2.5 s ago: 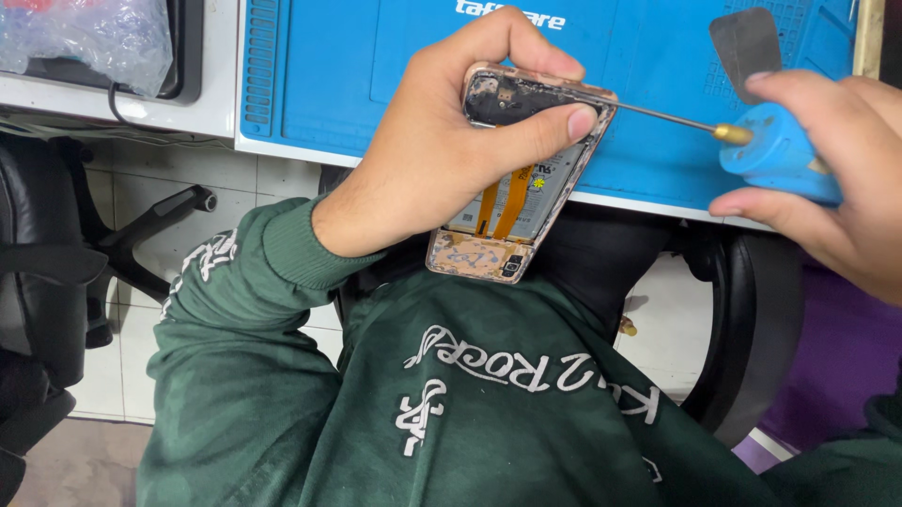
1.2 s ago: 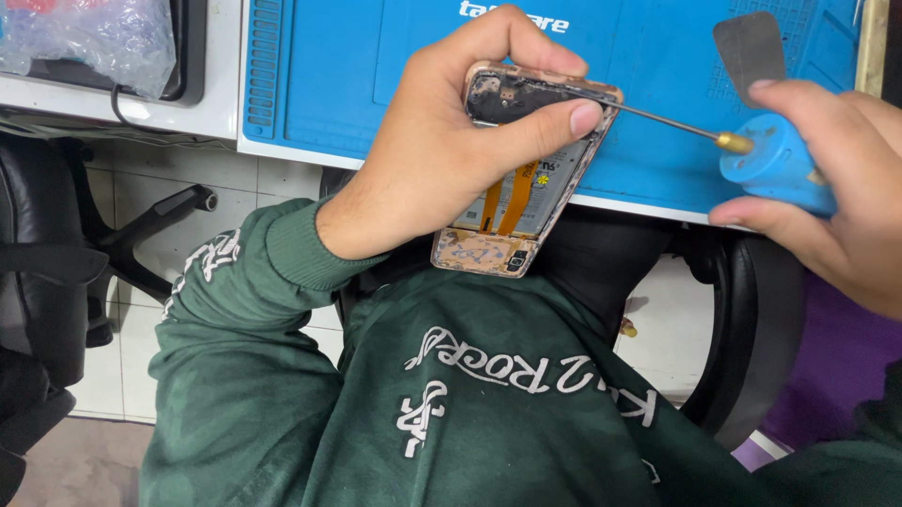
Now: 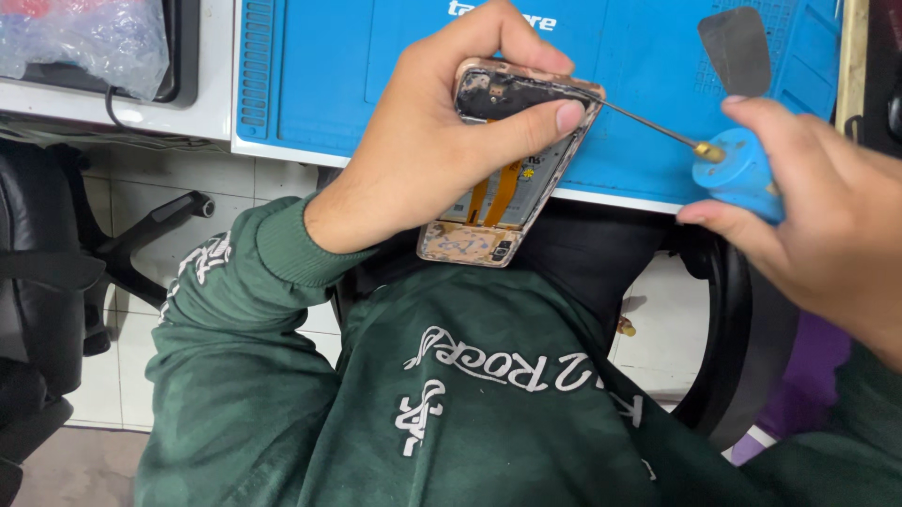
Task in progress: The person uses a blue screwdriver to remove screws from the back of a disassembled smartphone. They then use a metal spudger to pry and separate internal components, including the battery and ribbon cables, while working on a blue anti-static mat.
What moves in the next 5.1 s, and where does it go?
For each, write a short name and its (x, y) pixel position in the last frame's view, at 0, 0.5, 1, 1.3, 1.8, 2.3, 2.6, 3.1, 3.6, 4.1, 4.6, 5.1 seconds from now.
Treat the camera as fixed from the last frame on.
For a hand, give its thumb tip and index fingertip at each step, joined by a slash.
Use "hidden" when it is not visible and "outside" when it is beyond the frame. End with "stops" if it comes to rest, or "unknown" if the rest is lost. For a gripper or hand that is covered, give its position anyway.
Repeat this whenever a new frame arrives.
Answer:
opened rose-gold smartphone: (506, 162) (506, 180) (506, 181) (510, 200) (526, 197) (519, 130) (432, 127) (439, 122) (450, 131) stops
blue electric screwdriver: (743, 173) (732, 154) (706, 142) (756, 98) (665, 129) (681, 157) (650, 261) (586, 298) (588, 285) (588, 274) (585, 291) (592, 287)
left hand: (568, 119)/(545, 86) (583, 137)/(559, 111) (580, 128)/(560, 110) (588, 157)/(577, 130) (590, 94)/(572, 66) (634, 187)/(598, 16) (544, 144)/(465, 18) (548, 147)/(502, 18) (562, 158)/(518, 51) (564, 160)/(522, 54) (559, 153)/(511, 44) (558, 163)/(526, 59)
right hand: (679, 217)/(735, 101) (679, 218)/(720, 96) (658, 203)/(695, 84) (681, 157)/(732, 34) (622, 134)/(636, 48) (675, 126)/(696, 63) (687, 256)/(621, 188) (603, 304)/(563, 243) (602, 289)/(568, 227) (603, 276)/(571, 214) (597, 295)/(567, 234) (595, 294)/(566, 234)

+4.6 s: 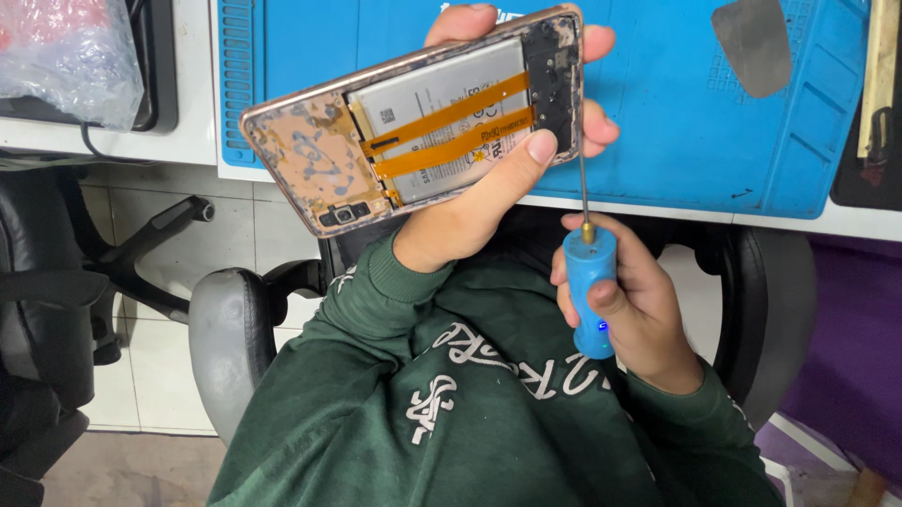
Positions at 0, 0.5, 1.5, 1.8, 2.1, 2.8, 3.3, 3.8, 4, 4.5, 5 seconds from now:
blue electric screwdriver: (591, 282) (597, 277) (589, 261) (582, 261) (586, 269) (589, 266) (582, 256) (584, 254) (588, 263) (583, 247) (585, 256)
left hand: (553, 138)/(494, 19) (553, 149)/(512, 35) (568, 150)/(510, 30) (568, 134)/(498, 35) (556, 143)/(491, 34) (561, 147)/(502, 46) (557, 142)/(497, 38) (556, 140)/(492, 39) (555, 134)/(481, 40) (559, 130)/(487, 37) (555, 141)/(485, 49)
right hand: (602, 286)/(570, 221) (600, 285)/(570, 221) (595, 268)/(566, 200) (583, 269)/(564, 201) (587, 281)/(563, 214) (593, 272)/(563, 206) (582, 261)/(560, 194) (585, 261)/(562, 194) (585, 268)/(565, 204) (582, 252)/(566, 185) (586, 262)/(567, 194)

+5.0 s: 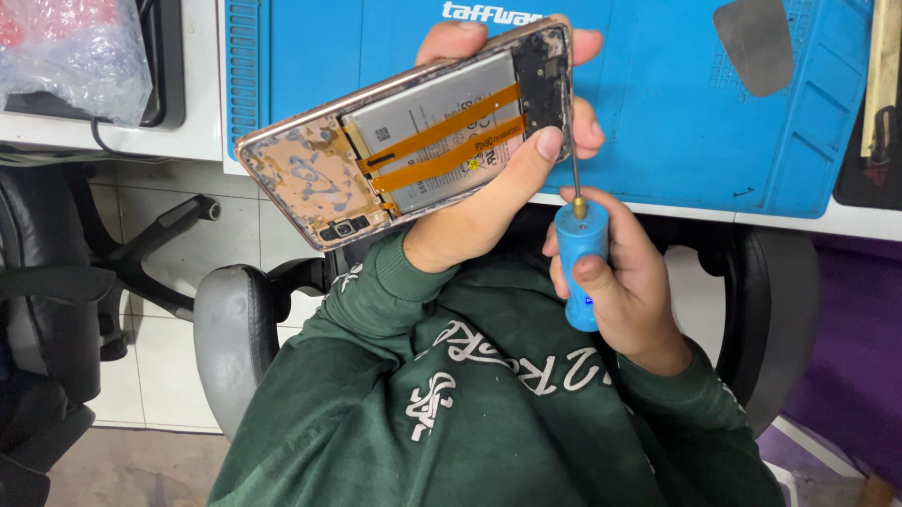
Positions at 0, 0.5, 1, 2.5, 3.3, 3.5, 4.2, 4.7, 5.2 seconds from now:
blue electric screwdriver: (584, 253) (581, 263) (579, 246) (592, 233) (581, 255) (587, 259) (587, 263) (591, 254) (592, 249)
right hand: (584, 259)/(566, 192) (583, 270)/(563, 205) (581, 249)/(560, 185) (594, 237)/(572, 169) (580, 263)/(557, 196) (583, 268)/(562, 199) (585, 273)/(564, 203) (590, 261)/(568, 191) (590, 256)/(570, 185)

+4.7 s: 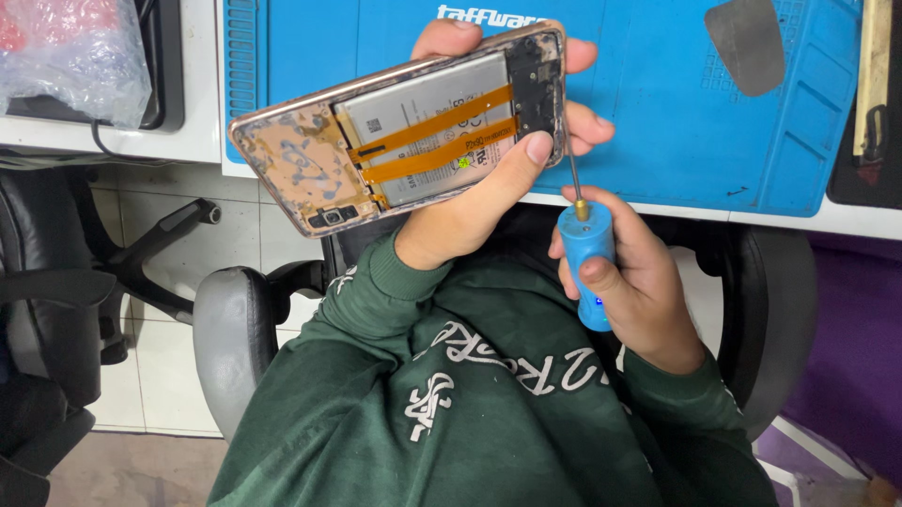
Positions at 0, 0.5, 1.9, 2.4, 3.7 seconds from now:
opened rose-gold smartphone: (409, 130) (406, 137) (554, 91) stops
blue electric screwdriver: (589, 255) (589, 250) (728, 99) (722, 117) (689, 166)
left hand: (543, 135)/(480, 40) (542, 132)/(479, 43) (619, 104)/(658, 94) (546, 171)/(587, 119) (541, 6)/(557, 4)
right hand: (588, 261)/(566, 193) (587, 256)/(568, 186) (691, 77)/outside (689, 102)/(689, 29) (656, 198)/(642, 109)

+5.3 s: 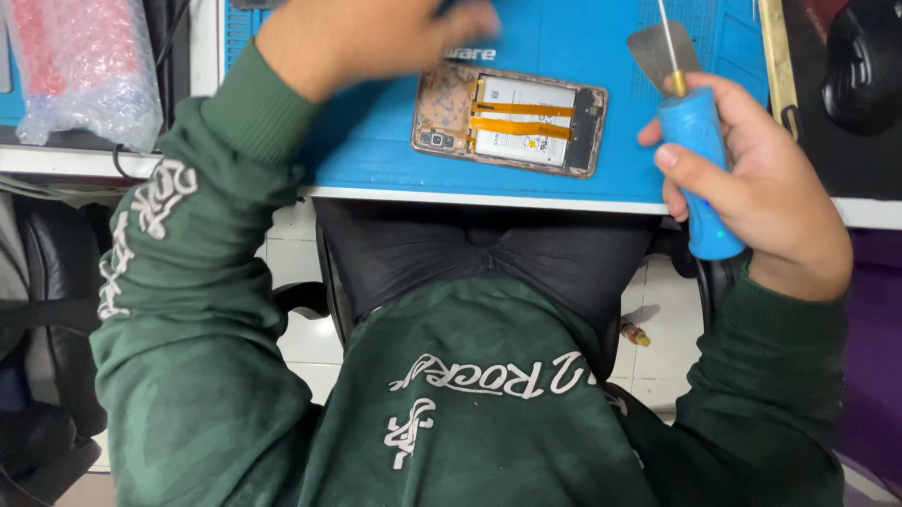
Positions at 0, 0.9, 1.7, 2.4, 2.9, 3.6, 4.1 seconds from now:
opened rose-gold smartphone: (509, 121) (545, 53) (502, 74) (504, 72) (503, 79) (505, 89) (505, 90)
blue electric screwdriver: (696, 158) (713, 198) (663, 211) (654, 197) (649, 194) stops
left hand: (492, 74)/(486, 13) (566, 1)/(582, 15) (568, 54)/(572, 32) (574, 56)/(572, 31) (572, 61)/(580, 30) (573, 64)/(567, 37) (569, 65)/(560, 46)
right hand: (663, 156)/(667, 87) (713, 186)/(678, 123) (646, 233)/(631, 167) (628, 216)/(629, 148) (621, 213)/(620, 151) (614, 212)/(610, 151) (615, 212)/(612, 153)

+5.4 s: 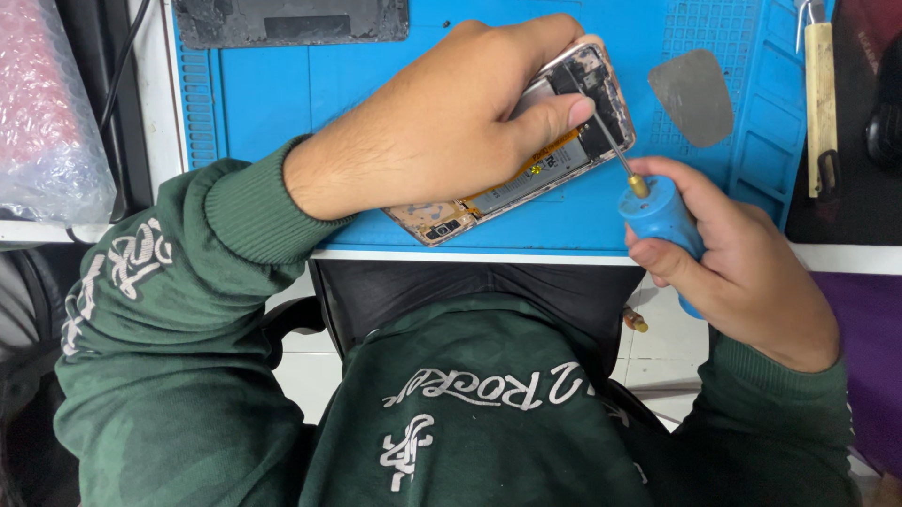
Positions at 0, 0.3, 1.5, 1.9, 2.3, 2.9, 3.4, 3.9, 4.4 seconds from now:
opened rose-gold smartphone: (507, 145) (507, 142) (473, 161) (474, 162) (491, 146) (554, 123) (548, 105) (543, 101) (539, 109)
blue electric screwdriver: (662, 230) (663, 226) (796, 133) (817, 125) (789, 126) (850, 131) (729, 181) (729, 179) (714, 176)
left hand: (589, 110)/(570, 78) (589, 103)/(577, 74) (599, 134)/(548, 126) (599, 141)/(548, 135) (607, 108)/(571, 97) (635, 80)/(634, 44) (624, 65)/(621, 22) (619, 59)/(621, 17) (606, 60)/(600, 25)
right hand: (627, 251)/(627, 173) (630, 247)/(630, 168) (771, 178)/(765, 69) (761, 161)/(765, 63) (749, 175)/(763, 52) (768, 154)/(841, 54) (681, 219)/(713, 118) (675, 218)/(718, 117) (655, 210)/(717, 105)

